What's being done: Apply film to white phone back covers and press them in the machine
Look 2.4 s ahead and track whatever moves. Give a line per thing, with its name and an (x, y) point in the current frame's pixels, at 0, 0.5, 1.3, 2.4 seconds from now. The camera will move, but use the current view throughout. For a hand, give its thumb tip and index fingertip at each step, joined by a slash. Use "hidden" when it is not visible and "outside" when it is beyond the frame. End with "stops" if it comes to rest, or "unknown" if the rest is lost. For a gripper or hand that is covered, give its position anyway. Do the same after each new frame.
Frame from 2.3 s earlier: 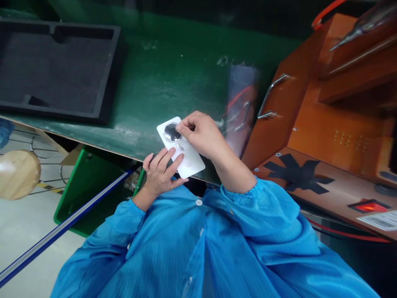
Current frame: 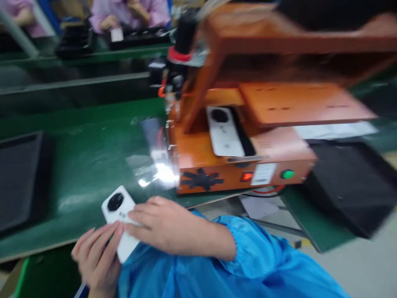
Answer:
white phone back cover: (123, 222) (281, 151) (236, 130) (235, 132)
white phone back cover: (225, 131) (225, 131) (243, 217) (231, 241)
left hand: (133, 226)/(131, 216) (170, 194)/(177, 184) (233, 242)/(247, 226) (226, 242)/(228, 241)
right hand: (137, 239)/(130, 226) (293, 172)/(293, 154) (256, 143)/(237, 132) (234, 118)/(234, 111)

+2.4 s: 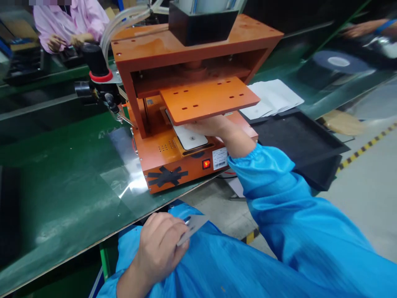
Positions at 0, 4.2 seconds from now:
white phone back cover: (188, 131) (202, 150)
left hand: (185, 232)/(188, 231) (126, 204)/(129, 200)

